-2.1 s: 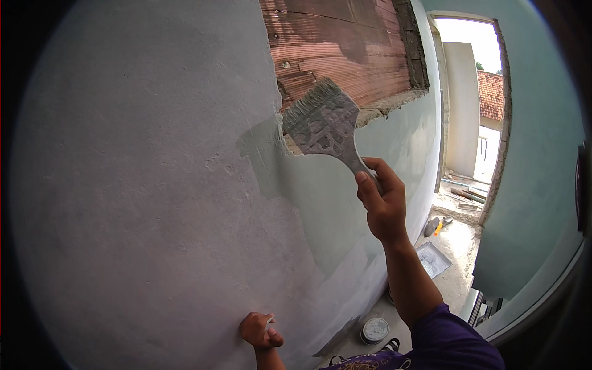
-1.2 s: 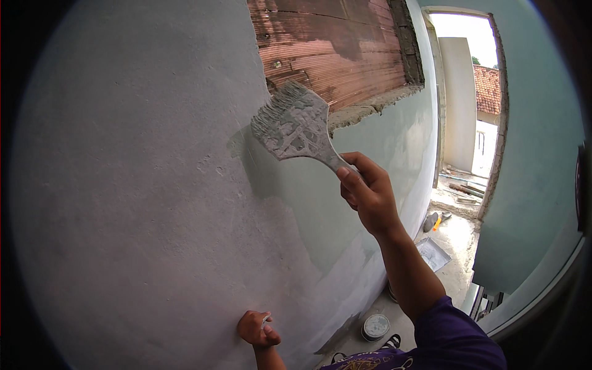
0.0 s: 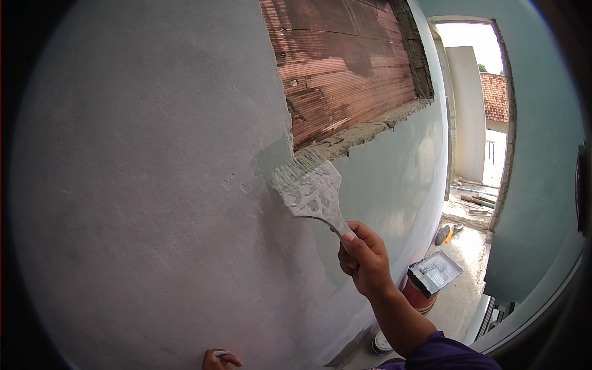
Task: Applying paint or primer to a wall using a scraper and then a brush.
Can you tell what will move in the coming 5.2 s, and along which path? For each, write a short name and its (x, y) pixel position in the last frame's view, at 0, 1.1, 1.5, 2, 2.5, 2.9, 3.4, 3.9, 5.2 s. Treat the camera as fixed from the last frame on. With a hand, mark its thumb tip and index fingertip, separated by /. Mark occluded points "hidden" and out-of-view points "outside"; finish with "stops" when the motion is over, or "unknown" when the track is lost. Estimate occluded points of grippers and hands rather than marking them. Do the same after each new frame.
wide paint-covered brush: (313, 192) (298, 178) (298, 173) (293, 172) (296, 186) (293, 187) (295, 177) (286, 169) (293, 160)
right hand: (348, 235)/(337, 233) (333, 225)/(322, 224) (332, 220)/(321, 219) (326, 217)/(315, 217) (331, 227)/(319, 228) (328, 229)/(316, 230) (330, 221)/(316, 222) (324, 213)/(310, 216) (329, 205)/(313, 207)

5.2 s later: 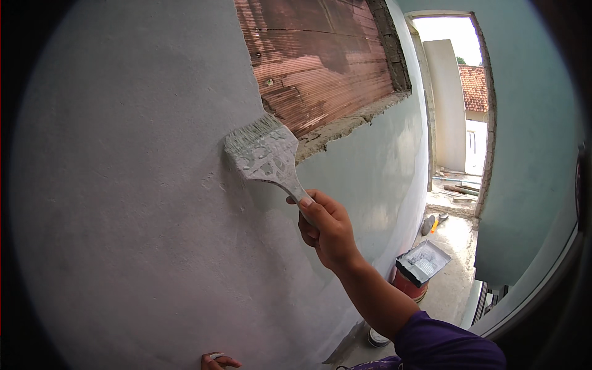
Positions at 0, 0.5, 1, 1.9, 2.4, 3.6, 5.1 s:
wide paint-covered brush: (268, 157) (299, 141) (282, 158) (259, 160) (262, 165) (258, 175) (260, 167)
right hand: (307, 199)/(291, 203) (327, 180)/(312, 182) (318, 200)/(301, 206) (300, 202)/(284, 207) (301, 205)/(287, 212) (296, 216)/(281, 222) (298, 210)/(283, 217)

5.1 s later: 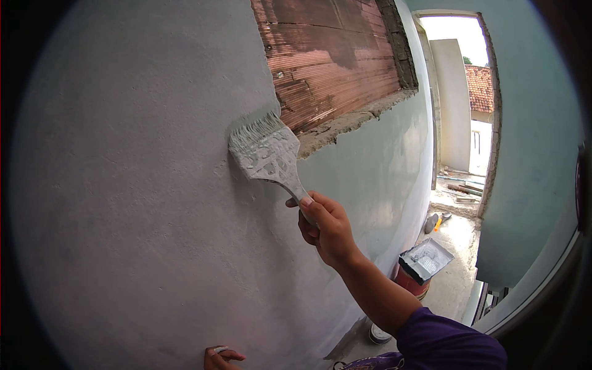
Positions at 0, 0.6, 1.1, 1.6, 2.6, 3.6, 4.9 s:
wide paint-covered brush: (271, 157) (285, 176) (282, 180) (282, 166) (300, 194) (306, 193) (311, 205)
right hand: (308, 200)/(293, 207) (319, 213)/(303, 222) (320, 220)/(304, 229) (318, 206)/(302, 216) (337, 226)/(324, 235) (341, 228)/(328, 236) (347, 237)/(334, 246)

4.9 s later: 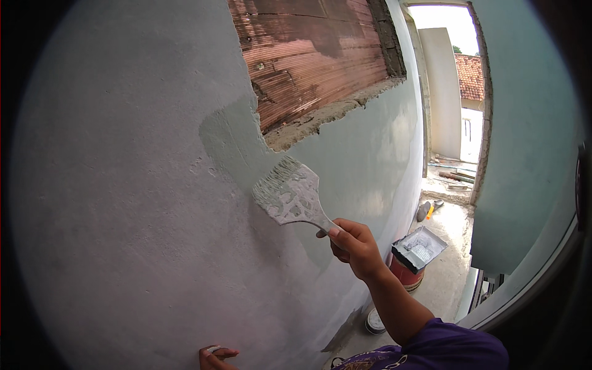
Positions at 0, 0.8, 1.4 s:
wide paint-covered brush: (294, 198) (273, 190) (262, 175)
right hand: (333, 230)/(321, 239) (317, 220)/(303, 228) (308, 211)/(293, 219)

